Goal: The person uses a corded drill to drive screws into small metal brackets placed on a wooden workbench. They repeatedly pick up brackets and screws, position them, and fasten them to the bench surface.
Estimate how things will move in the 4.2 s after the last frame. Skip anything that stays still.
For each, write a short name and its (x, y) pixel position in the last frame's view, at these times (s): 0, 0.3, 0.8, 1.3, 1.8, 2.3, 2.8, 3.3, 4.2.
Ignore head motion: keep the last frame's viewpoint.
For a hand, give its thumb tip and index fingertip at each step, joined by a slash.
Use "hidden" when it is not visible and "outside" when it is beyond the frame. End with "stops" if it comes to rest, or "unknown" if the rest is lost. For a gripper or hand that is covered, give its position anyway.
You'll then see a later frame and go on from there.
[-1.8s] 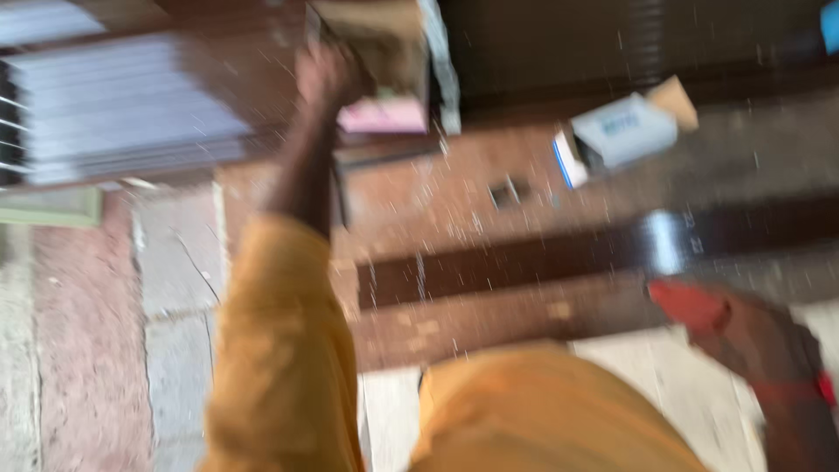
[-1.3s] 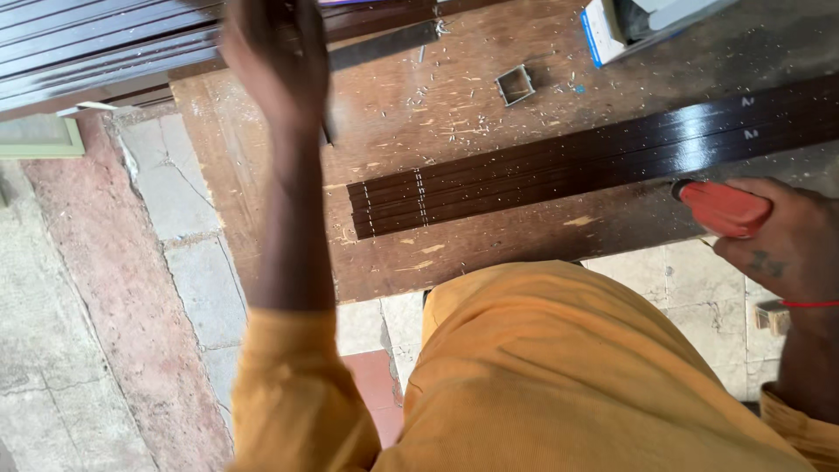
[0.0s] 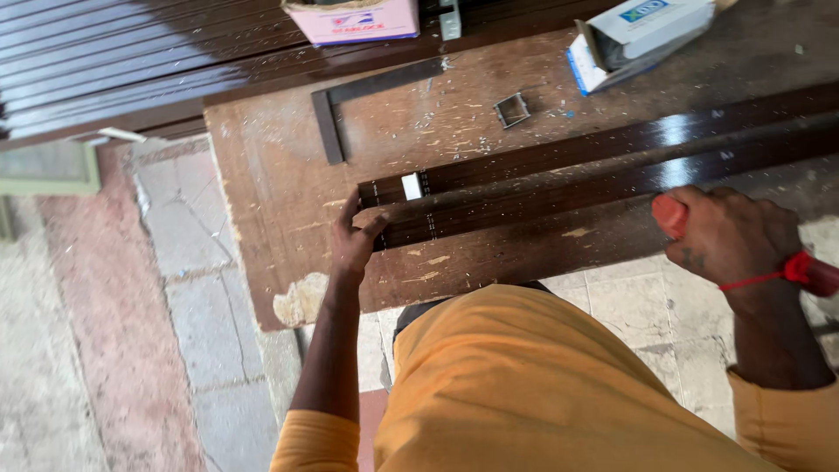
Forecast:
red corded drill: (673, 216) (672, 243) (626, 251) (623, 252) (622, 249) (616, 251) (622, 251) (632, 246) (628, 233)
white and blue screw box: (637, 37) (637, 37) (637, 37) (623, 30) (613, 31) (612, 27) (627, 46) stops
handful of silver screws: hidden hidden hidden hidden hidden (611, 36) (440, 116) (438, 125) (438, 125)
left hand: (384, 217)/(359, 188) (359, 199)/(340, 182) (621, 112)/(646, 70) (607, 47)/(622, 31) (581, 62)/(608, 47) (584, 45)/(600, 38) (446, 119)/(452, 112) (531, 132)/(536, 114) (739, 79)/(731, 75)
right hand: (678, 254)/(681, 207) (666, 278)/(673, 214) (631, 280)/(626, 225) (627, 274)/(623, 228) (629, 273)/(625, 231) (619, 274)/(618, 247) (632, 280)/(619, 224) (641, 278)/(630, 225) (635, 264)/(623, 216)

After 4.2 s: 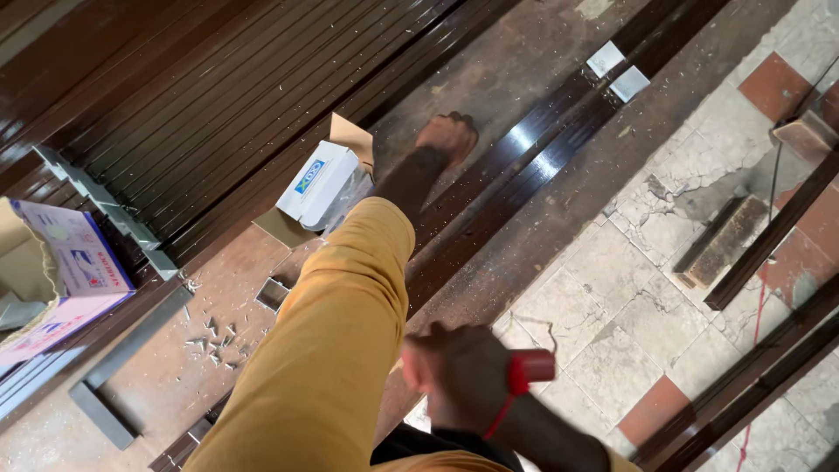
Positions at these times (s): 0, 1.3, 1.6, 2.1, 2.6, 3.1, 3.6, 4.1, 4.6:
red corded drill: (417, 364) (452, 384) (417, 413) outside outside (167, 418) (213, 403) (222, 408) (234, 408)
small metal angle bracket: (199, 430) (199, 430) (199, 430) (199, 430) (199, 430) (246, 390) (249, 388) (241, 394) (237, 394)
silver screw: hidden hidden hidden (170, 448) (156, 456) (24, 443) (70, 410) (70, 409) (80, 403)
left hand: (468, 138)/(464, 135) (377, 244)/(371, 231) (193, 445)/(194, 438) (153, 454)/(169, 453) (132, 460)/(144, 453) (268, 388)/(211, 351) (268, 394)/(241, 365) (263, 399)/(240, 375) (253, 400)/(233, 377)
right hand: (439, 391)/(404, 351) (475, 405)/(440, 362) (443, 439)/(399, 391) outside outside (198, 455)/(169, 382) (233, 446)/(211, 368) (244, 456)/(232, 374) (255, 454)/(243, 375)

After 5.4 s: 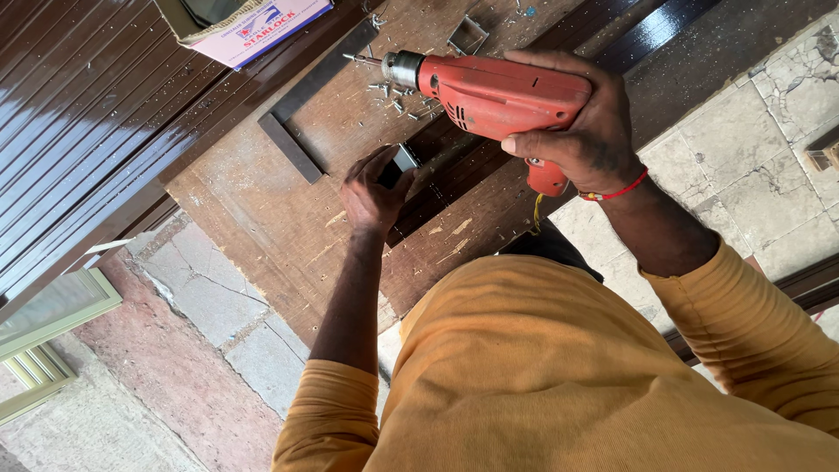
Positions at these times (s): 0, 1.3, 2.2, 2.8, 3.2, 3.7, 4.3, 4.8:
red corded drill: (498, 96) (445, 134) (420, 145) (422, 149) (515, 133) (565, 187) (490, 223) (487, 225)
small metal angle bracket: (405, 157) (421, 144) (423, 146) (419, 153) (404, 156) stops
left hand: (414, 172)/(395, 150) (436, 157)/(415, 129) (442, 155)/(424, 130) (441, 155)/(423, 131) (430, 170)/(403, 137) (413, 181)/(395, 146) stops
right hand: (510, 147)/(513, 60) (486, 159)/(432, 108) (469, 159)/(402, 130) (472, 151)/(400, 130) (541, 185)/(507, 104) (571, 229)/(574, 159) (495, 252)/(503, 200) (494, 252)/(500, 201)

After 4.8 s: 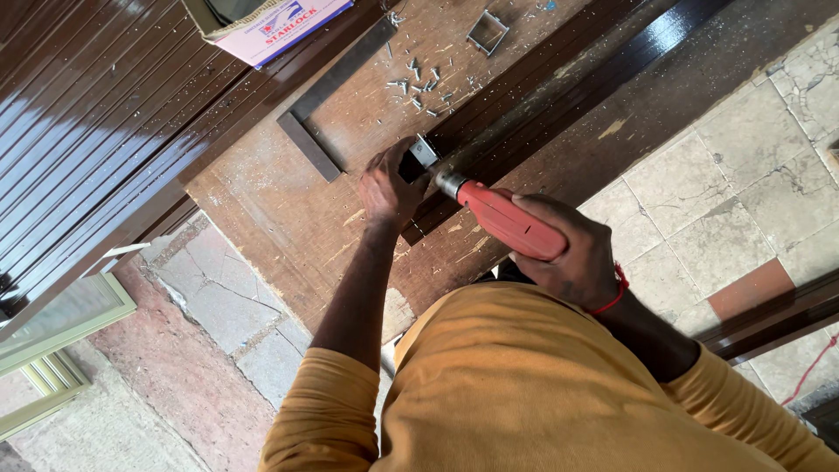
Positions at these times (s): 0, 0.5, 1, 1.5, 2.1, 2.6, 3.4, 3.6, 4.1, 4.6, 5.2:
red corded drill: (510, 220) (538, 223) (528, 204) (524, 207) (542, 200) (605, 194) (560, 208) (548, 205) (560, 180) (510, 191) (478, 169)
small metal angle bracket: (423, 151) (423, 153) (423, 152) (423, 153) (422, 153) (427, 154) (427, 154) (427, 154) (427, 154) (437, 149) (441, 149)
silver screw: hidden hidden hidden hidden hidden hidden (407, 155) (400, 153) (400, 135) hidden hidden
left hand: (429, 174)/(412, 140) (429, 172)/(411, 143) (427, 172)/(410, 146) (428, 171)/(411, 145) (424, 169)/(412, 143) (393, 83)/(396, 74) (380, 148)/(404, 148) (381, 153)/(410, 152) (425, 162)/(411, 139) (459, 160)/(434, 131) (464, 159)/(441, 130)
right hand: (517, 248)/(524, 195) (544, 256)/(552, 196) (533, 237)/(542, 179) (531, 238)/(539, 179) (543, 233)/(555, 176) (598, 231)/(624, 171) (566, 252)/(574, 179) (557, 249)/(560, 176) (564, 228)/(570, 148) (538, 221)/(503, 162) (516, 192)/(462, 146)

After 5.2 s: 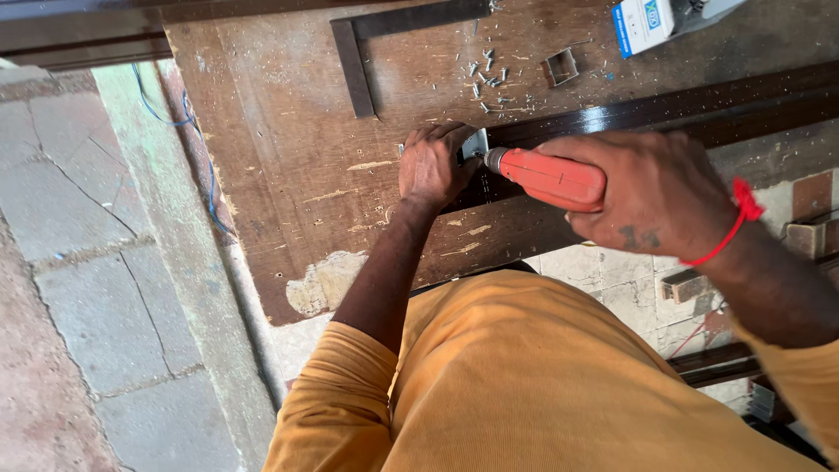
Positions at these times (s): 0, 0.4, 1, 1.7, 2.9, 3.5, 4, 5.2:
red corded drill: (551, 177) (532, 177) (519, 172) (649, 244) (600, 247) (607, 244) (590, 232) (540, 212)
silver screw: hidden hidden hidden hidden (457, 143) (466, 150) (489, 148) (479, 155)
left hand: (477, 164)/(469, 128) (480, 163)/(474, 131) (469, 163)/(469, 127) (464, 57)/(444, 35) (446, 146)/(460, 146) (450, 141)/(464, 144) (450, 173)/(438, 122) (441, 181)/(446, 138)
right hand: (575, 212)/(549, 150) (580, 221)/(526, 149) (552, 214)/(508, 144) (638, 283)/(671, 218) (594, 288)/(618, 222) (600, 289)/(626, 220) (584, 270)/(610, 205) (559, 243)/(539, 178)

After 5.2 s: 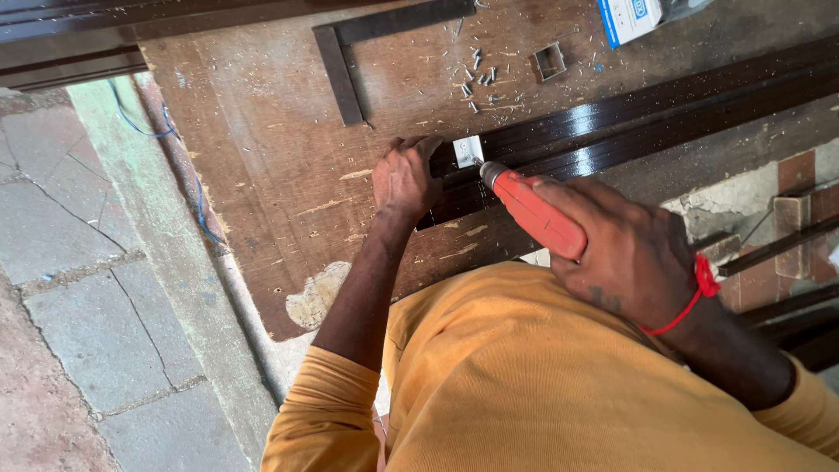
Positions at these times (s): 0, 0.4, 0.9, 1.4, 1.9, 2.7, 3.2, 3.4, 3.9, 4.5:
red corded drill: (539, 215) (534, 212) (555, 207) (550, 194) (536, 191) (601, 240) (582, 249) (580, 249) (631, 259) (595, 266)
silver screw: (475, 160) (466, 146) (467, 148) (464, 147) hidden hidden hidden hidden hidden hidden
left hand: (434, 182)/(437, 138) (436, 191)/(444, 145) (434, 183)/(447, 153) (440, 179)/(448, 150) (446, 185)/(440, 144) (457, 48)/(443, 40) (446, 65)/(427, 27) (454, 19)/outside (431, 169)/(439, 171) (432, 185)/(439, 191)
right hand: (560, 244)/(536, 181) (561, 240)/(521, 172) (593, 229)/(534, 191) (582, 209)/(527, 177) (571, 221)/(528, 157) (607, 270)/(609, 216) (594, 278)/(584, 219) (591, 280)/(577, 222) (627, 296)/(635, 232) (596, 308)/(609, 241)

